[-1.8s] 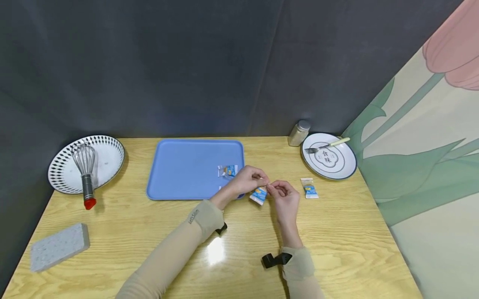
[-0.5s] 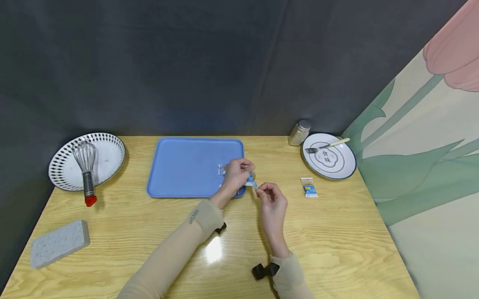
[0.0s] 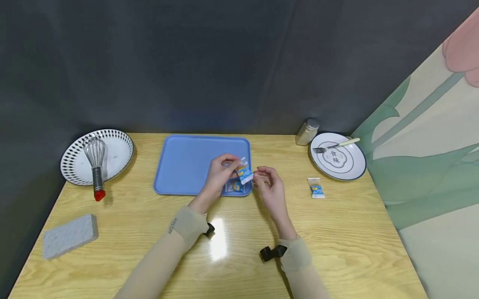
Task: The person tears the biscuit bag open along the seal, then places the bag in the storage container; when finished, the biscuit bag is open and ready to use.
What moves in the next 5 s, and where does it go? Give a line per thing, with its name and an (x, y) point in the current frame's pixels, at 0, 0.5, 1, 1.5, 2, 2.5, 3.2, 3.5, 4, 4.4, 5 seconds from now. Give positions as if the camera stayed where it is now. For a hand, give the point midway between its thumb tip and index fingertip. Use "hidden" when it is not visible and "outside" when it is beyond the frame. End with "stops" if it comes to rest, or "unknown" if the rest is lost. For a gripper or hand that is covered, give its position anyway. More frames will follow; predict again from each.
small blue and white biscuit bag: (244, 171) (224, 167) (209, 167) stops
small blue and white biscuit bag: (316, 189) (316, 189) (316, 189) (316, 189) (316, 189) (316, 189) (316, 189) (317, 188) (317, 189) (307, 187) (276, 191)
left hand: (246, 161) (220, 161) (206, 166) (205, 167) (225, 164) (272, 176) (309, 184) (319, 186) (321, 187) (308, 182) (282, 178)
right hand: (262, 171) (237, 164) (224, 162) (225, 161) (259, 151) (306, 168) (334, 188) (333, 190) (329, 192) (319, 191) (285, 196)

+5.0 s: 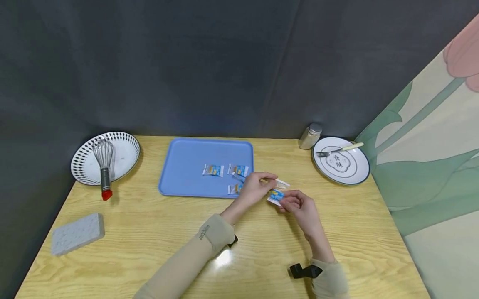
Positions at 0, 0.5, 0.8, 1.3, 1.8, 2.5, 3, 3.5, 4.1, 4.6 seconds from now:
small blue and white biscuit bag: (278, 194) (267, 198) (266, 200) (266, 199) (266, 198) (268, 197) (270, 195) (264, 183) (255, 180) (231, 184)
left hand: (284, 181) (279, 184) (280, 188) (283, 186) (283, 185) (284, 186) (283, 185) (274, 174) (263, 167) (228, 173)
right hand: (287, 199) (281, 198) (283, 194) (283, 192) (284, 191) (285, 190) (284, 189) (275, 189) (276, 181) (251, 183)

